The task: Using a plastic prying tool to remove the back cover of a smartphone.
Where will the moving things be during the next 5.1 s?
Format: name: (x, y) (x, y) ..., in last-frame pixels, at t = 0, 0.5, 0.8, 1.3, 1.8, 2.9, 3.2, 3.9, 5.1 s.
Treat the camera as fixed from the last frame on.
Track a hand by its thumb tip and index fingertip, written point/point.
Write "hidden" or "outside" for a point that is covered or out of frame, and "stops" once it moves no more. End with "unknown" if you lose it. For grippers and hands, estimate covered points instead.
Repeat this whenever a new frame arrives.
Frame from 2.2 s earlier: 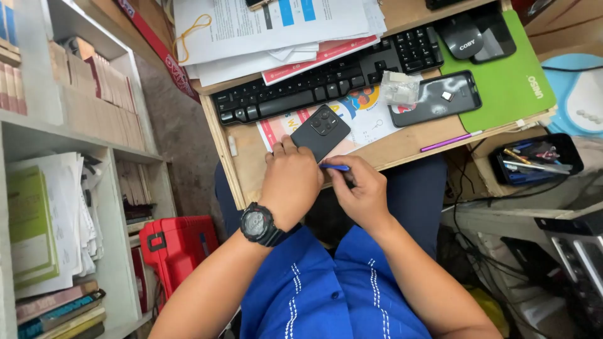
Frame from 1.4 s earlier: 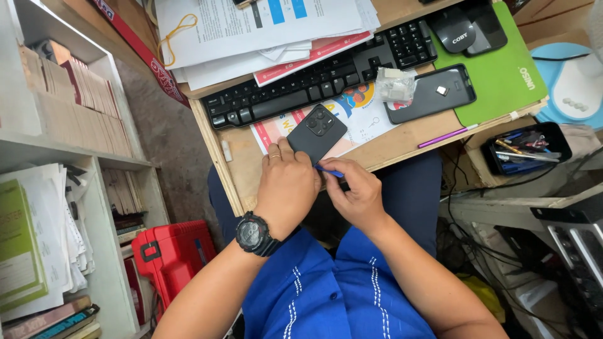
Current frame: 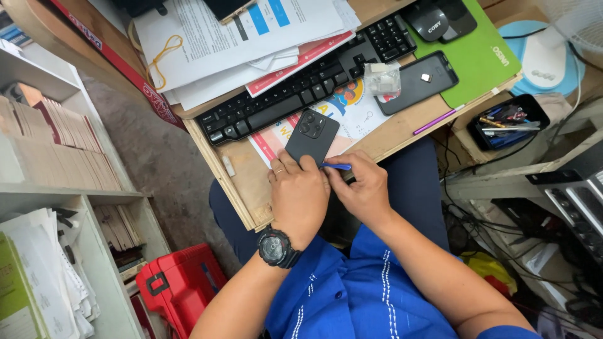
blue plastic pry tool: (337, 167) (338, 165) (339, 164) (340, 161) (340, 163) (340, 161) (341, 159) (344, 151) (342, 152)
left hand: (320, 173)/(300, 164) (320, 175)/(293, 155) (320, 174)/(293, 155) (320, 175)/(291, 152) (321, 171)/(292, 142) (320, 170)/(298, 122) (320, 171)/(299, 122) (322, 168)/(301, 120) (316, 160)/(297, 121)
right hand: (328, 166)/(327, 160) (329, 164)/(327, 159) (329, 163)/(328, 159) (332, 160)/(330, 156) (331, 162)/(329, 158) (331, 158)/(330, 154) (332, 156)/(330, 152) (337, 153)/(335, 147) (335, 152)/(333, 146)

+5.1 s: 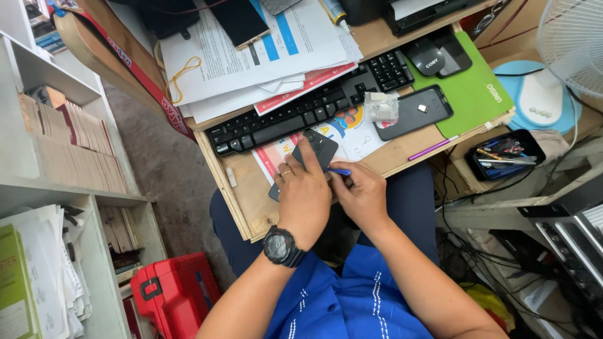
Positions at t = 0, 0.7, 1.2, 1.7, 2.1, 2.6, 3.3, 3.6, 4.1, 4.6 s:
blue plastic pry tool: (339, 171) (341, 168) (342, 165) (344, 161) (346, 157) (344, 160) (347, 155) (348, 153) stops
left hand: (315, 177)/(299, 139) (318, 183)/(295, 144) (320, 184)/(295, 146) (319, 184)/(294, 146) (319, 183)/(295, 147) (320, 183)/(302, 145) (322, 184)/(297, 151) stops
right hand: (333, 171)/(331, 165) (335, 168)/(333, 163) (336, 165)/(333, 161) (338, 162)/(335, 158) (338, 160)/(336, 154) (337, 165)/(335, 158) (340, 158)/(337, 152) (343, 155)/(339, 149) stops

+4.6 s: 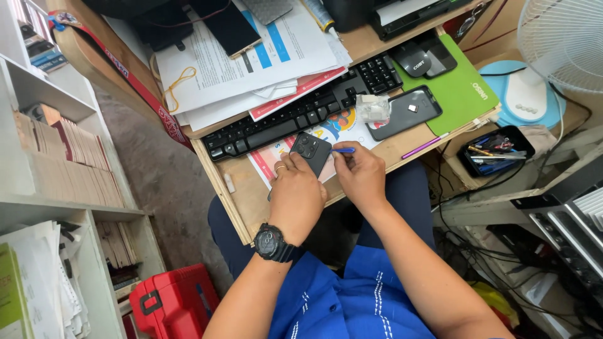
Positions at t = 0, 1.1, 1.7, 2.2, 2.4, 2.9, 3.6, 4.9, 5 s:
blue plastic pry tool: (344, 151) (344, 145) (345, 143) (346, 138) (344, 137) (340, 134) (340, 132) (342, 148) (340, 154)
right hand: (339, 155)/(335, 150) (340, 151)/(336, 145) (340, 150)/(335, 143) (342, 146)/(337, 138) (342, 146)/(336, 138) (342, 142)/(335, 138) (339, 143)/(336, 140) (336, 157)/(332, 148) (334, 162)/(330, 153)

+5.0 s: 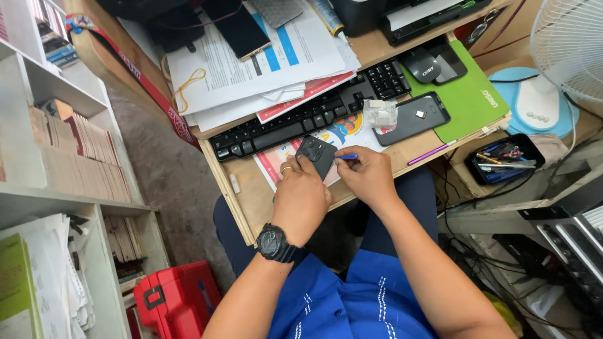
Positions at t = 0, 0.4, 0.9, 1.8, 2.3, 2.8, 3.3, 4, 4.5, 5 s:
blue plastic pry tool: (347, 157) (341, 173) (345, 160) (337, 179) (335, 179) (336, 175) (329, 196) (326, 205) (324, 210) (323, 211)
left hand: (321, 187)/(299, 160) (321, 186)/(298, 157) (321, 187)/(299, 159) (322, 188)/(301, 158) (297, 205)/(276, 169) (291, 217)/(284, 180) (294, 215)/(285, 182) (292, 217)/(282, 186) (294, 217)/(282, 186) (296, 222)/(282, 187)
right hand: (340, 166)/(337, 156) (335, 177)/(332, 168) (340, 166)/(336, 157) (332, 185)/(327, 175) (330, 185)/(325, 177) (333, 182)/(331, 175) (325, 198)/(322, 191) (323, 205)/(320, 199) (319, 209)/(316, 203) (318, 211)/(315, 204)

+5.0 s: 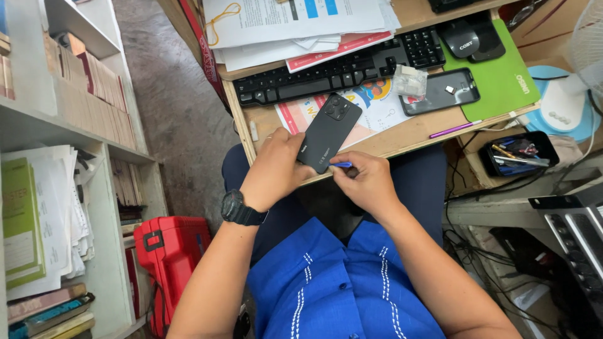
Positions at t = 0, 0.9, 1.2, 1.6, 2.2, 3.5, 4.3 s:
dark gray smartphone with square camera module: (329, 133) (329, 132) (330, 130) (329, 132) (337, 127) (353, 121) (315, 130)
blue plastic pry tool: (341, 165) (337, 170) (327, 175) (377, 145) (370, 120) (358, 116) (358, 116)
purple-handled craft knife: (454, 129) (454, 129) (454, 129) (454, 129) (454, 129) (446, 138) (397, 119)
left hand: (310, 176)/(301, 139) (316, 171)/(301, 136) (315, 170)/(303, 136) (318, 177)/(302, 138) (342, 155)/(320, 109) (371, 136)/(351, 105) (310, 131)/(296, 118)
right hand: (334, 168)/(332, 160) (328, 173)/(327, 166) (322, 178)/(317, 171) (362, 153)/(360, 146) (362, 137)/(367, 126) (453, 138)/(447, 134) (382, 127)/(391, 116)

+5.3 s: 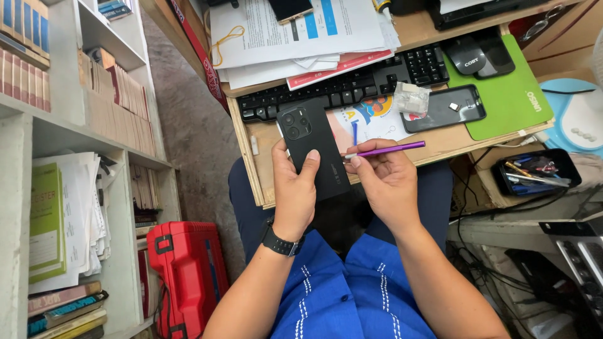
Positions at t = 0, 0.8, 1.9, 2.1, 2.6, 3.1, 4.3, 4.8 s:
dark gray smartphone with square camera module: (313, 151) (313, 151) (314, 142) (307, 141) (299, 143) (308, 151) (308, 151) (319, 150)
purple-handled craft knife: (386, 150) (384, 150) (376, 131) (363, 109) (337, 116) (332, 119) (334, 112) (378, 89)
left hand: (310, 152)/(298, 137) (311, 152)/(297, 137) (310, 143)/(296, 127) (317, 146)/(290, 126) (305, 148)/(260, 128) (306, 158)/(272, 151) (317, 153)/(317, 146) (309, 156)/(320, 144)
right hand: (356, 157)/(360, 147) (355, 157)/(360, 147) (346, 145)/(353, 132) (341, 133)/(342, 115) (325, 134)/(319, 124) (327, 141)/(321, 131) (328, 139)/(323, 128) (373, 119)/(370, 109)

